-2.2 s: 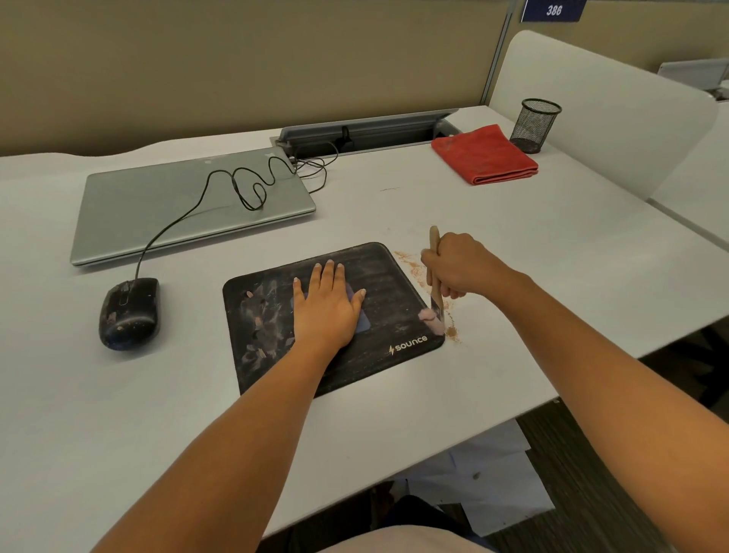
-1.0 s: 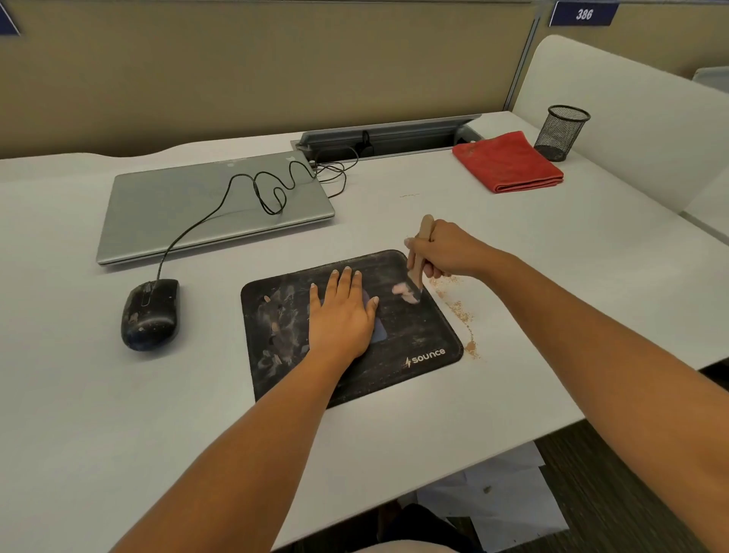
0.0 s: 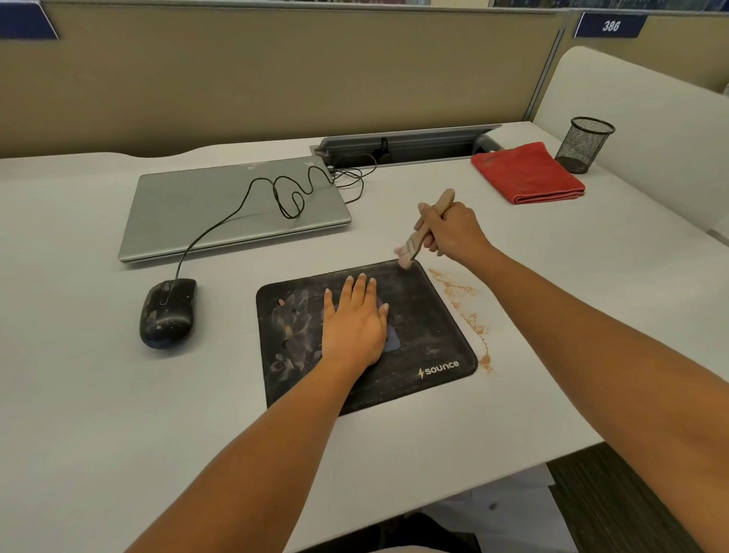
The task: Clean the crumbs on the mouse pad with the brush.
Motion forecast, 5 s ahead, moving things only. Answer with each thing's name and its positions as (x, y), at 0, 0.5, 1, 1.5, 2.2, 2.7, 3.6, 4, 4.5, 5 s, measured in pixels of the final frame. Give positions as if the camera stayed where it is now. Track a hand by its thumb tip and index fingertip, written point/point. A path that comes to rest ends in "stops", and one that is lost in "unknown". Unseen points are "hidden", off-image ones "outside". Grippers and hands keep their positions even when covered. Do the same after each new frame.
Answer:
wooden-handled brush with pink bristles: (425, 229) (413, 273) (408, 268) (429, 284) (463, 309) (481, 324) (453, 322) (458, 286) (425, 248) (408, 238)
left hand: (381, 300)/(369, 272) (379, 299)/(368, 272) (379, 300)/(368, 272) (376, 300)/(368, 272) (375, 300)/(367, 273) (375, 300)/(367, 274) (378, 301)/(369, 274) (256, 317)/(245, 293) (260, 327)/(254, 298) (263, 325)/(255, 298)
right hand: (421, 201)/(418, 225) (399, 242)/(403, 272) (398, 244)/(398, 275) (416, 255)/(417, 286) (446, 271)/(450, 304) (468, 285)/(468, 320) (448, 286)/(443, 318) (459, 263)/(446, 278) (426, 226)/(426, 241) (412, 209)/(405, 229)

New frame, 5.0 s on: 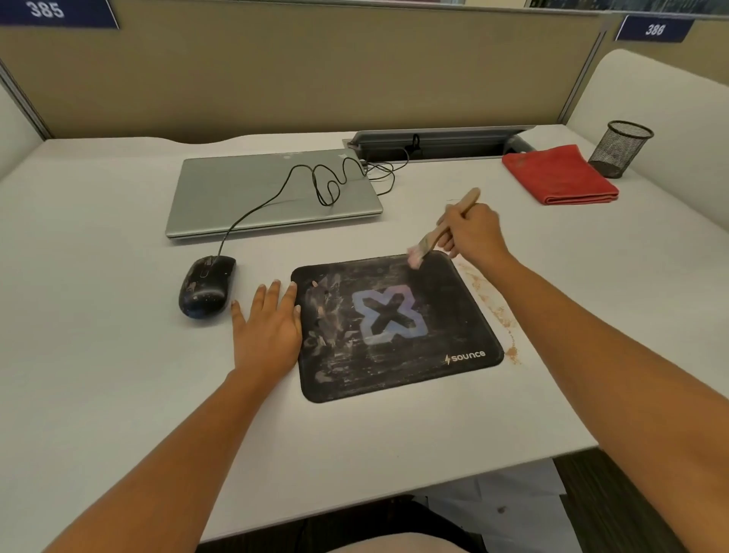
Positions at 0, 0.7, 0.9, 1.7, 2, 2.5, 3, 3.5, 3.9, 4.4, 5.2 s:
wooden-handled brush with pink bristles: (441, 229) (445, 222) (418, 234) (404, 244) (431, 217) (390, 266) (415, 231) (399, 219) (370, 261) (362, 247) (353, 266)
right hand: (447, 201)/(438, 221) (450, 196)/(446, 211) (417, 211)/(416, 228) (404, 222)/(397, 245) (438, 193)/(426, 212) (390, 236)/(384, 262) (417, 207)/(411, 225) (406, 190)/(398, 210) (364, 233)/(364, 260) (356, 228)/(353, 257) (342, 238)/(344, 265)

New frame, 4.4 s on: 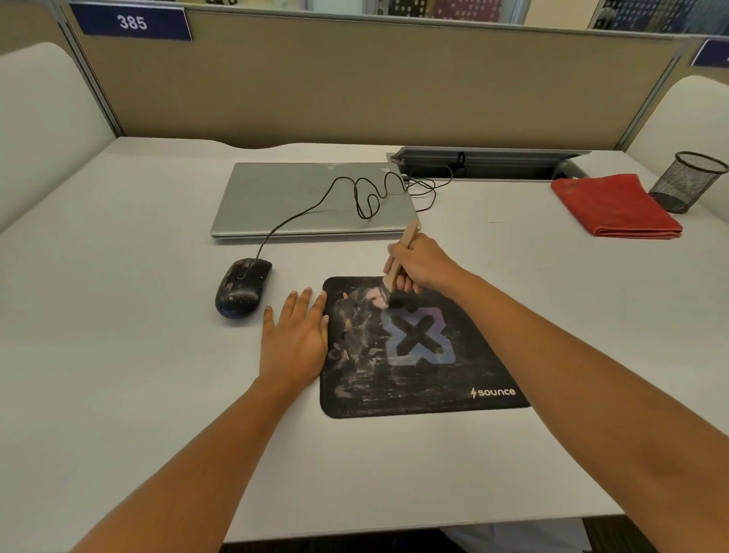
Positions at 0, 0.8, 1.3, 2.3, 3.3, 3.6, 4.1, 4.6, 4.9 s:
wooden-handled brush with pink bristles: (396, 265) (385, 283) (397, 292) (448, 256) (392, 285) (416, 239) (408, 293) (399, 323) (446, 270)
right hand: (393, 245)/(387, 273) (378, 253)/(377, 280) (388, 267)/(389, 296) (450, 234)/(439, 254) (381, 268)/(386, 296) (406, 226)/(412, 231) (392, 254)/(396, 293) (389, 288)/(388, 325) (446, 242)/(438, 267)

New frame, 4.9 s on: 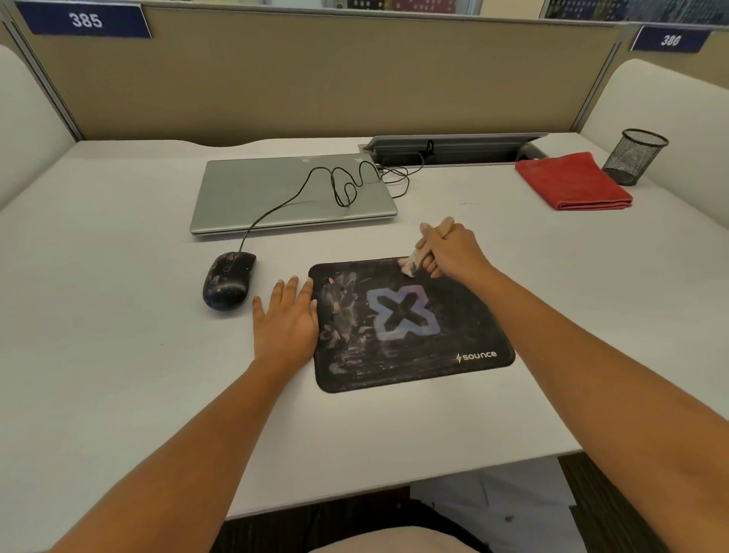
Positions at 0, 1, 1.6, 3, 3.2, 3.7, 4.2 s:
wooden-handled brush with pink bristles: (425, 247) (429, 270) (439, 275) (461, 281) (447, 316) (471, 317) (457, 317)
right hand: (423, 220)/(418, 246) (422, 238)/(418, 273) (430, 244)/(428, 278) (459, 256)/(448, 284) (437, 284)/(435, 320) (462, 282)/(456, 319) (450, 286)/(446, 323)

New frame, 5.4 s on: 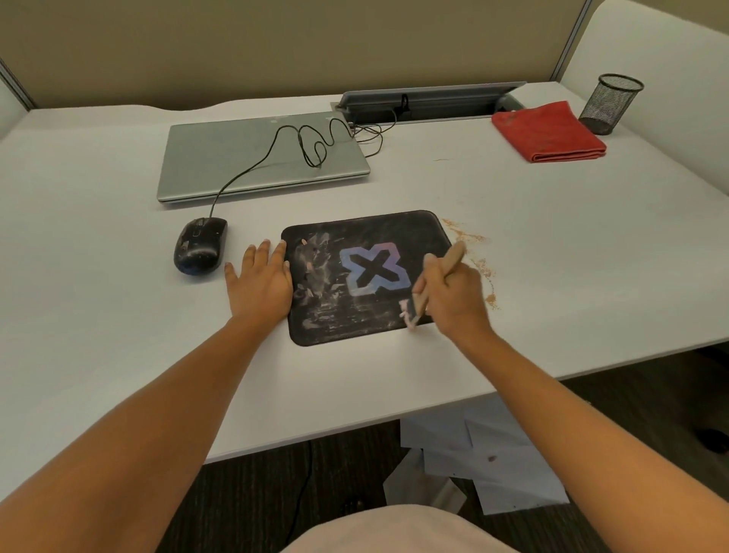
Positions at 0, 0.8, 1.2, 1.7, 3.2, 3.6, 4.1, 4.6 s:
wooden-handled brush with pink bristles: (433, 284) (416, 290) (503, 246) (372, 289) (387, 287) (411, 252) (376, 260) (423, 219)
right hand: (431, 250)/(415, 289) (423, 256)/(405, 286) (516, 218)/(485, 244) (371, 251)/(361, 271) (386, 251)/(375, 284) (420, 219)/(398, 247) (373, 230)/(363, 261) (428, 187)/(413, 215)

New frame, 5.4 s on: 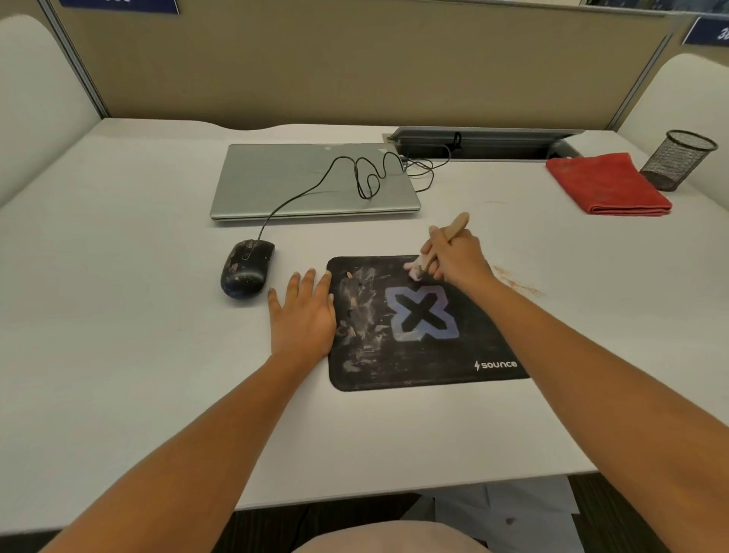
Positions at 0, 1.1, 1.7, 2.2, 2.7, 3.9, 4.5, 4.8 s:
wooden-handled brush with pink bristles: (436, 247) (409, 239) (401, 239) (436, 266) (451, 310) (400, 338) (472, 335) (474, 322)
right hand: (432, 223)/(422, 251) (405, 216)/(397, 238) (394, 219)/(387, 243) (426, 240)/(418, 271) (446, 273)/(436, 307) (391, 301)/(383, 337) (455, 300)/(455, 335) (461, 286)/(458, 318)

